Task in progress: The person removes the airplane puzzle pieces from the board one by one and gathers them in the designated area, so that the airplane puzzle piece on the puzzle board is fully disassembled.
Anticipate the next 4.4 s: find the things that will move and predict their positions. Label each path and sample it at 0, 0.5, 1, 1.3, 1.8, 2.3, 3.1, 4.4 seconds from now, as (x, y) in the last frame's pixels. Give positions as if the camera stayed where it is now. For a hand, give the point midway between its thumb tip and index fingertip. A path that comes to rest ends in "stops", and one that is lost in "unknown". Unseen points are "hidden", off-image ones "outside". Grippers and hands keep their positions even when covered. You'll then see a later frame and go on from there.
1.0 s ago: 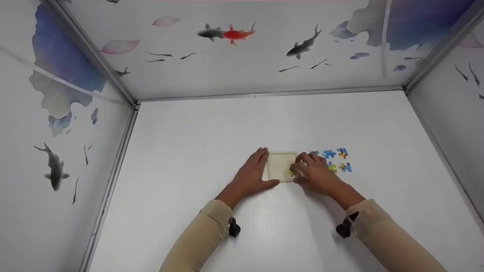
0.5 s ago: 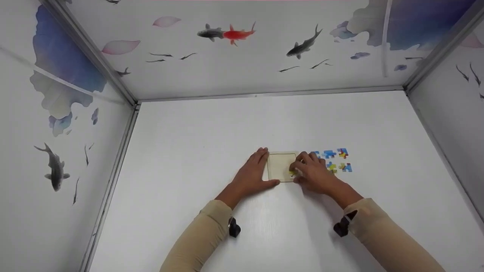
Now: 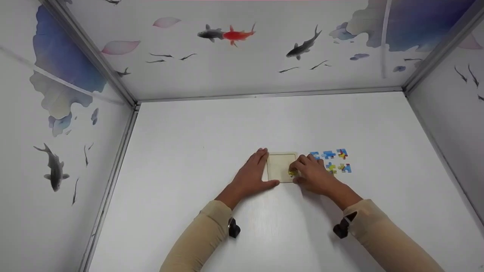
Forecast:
yellow and blue puzzle piece: (293, 173) (293, 173) (294, 171) (300, 172) (321, 177) (338, 181) (346, 183) (347, 182)
right hand: (295, 177) (294, 178) (299, 176) (305, 176) (326, 179) (345, 184) (349, 188) (351, 188)

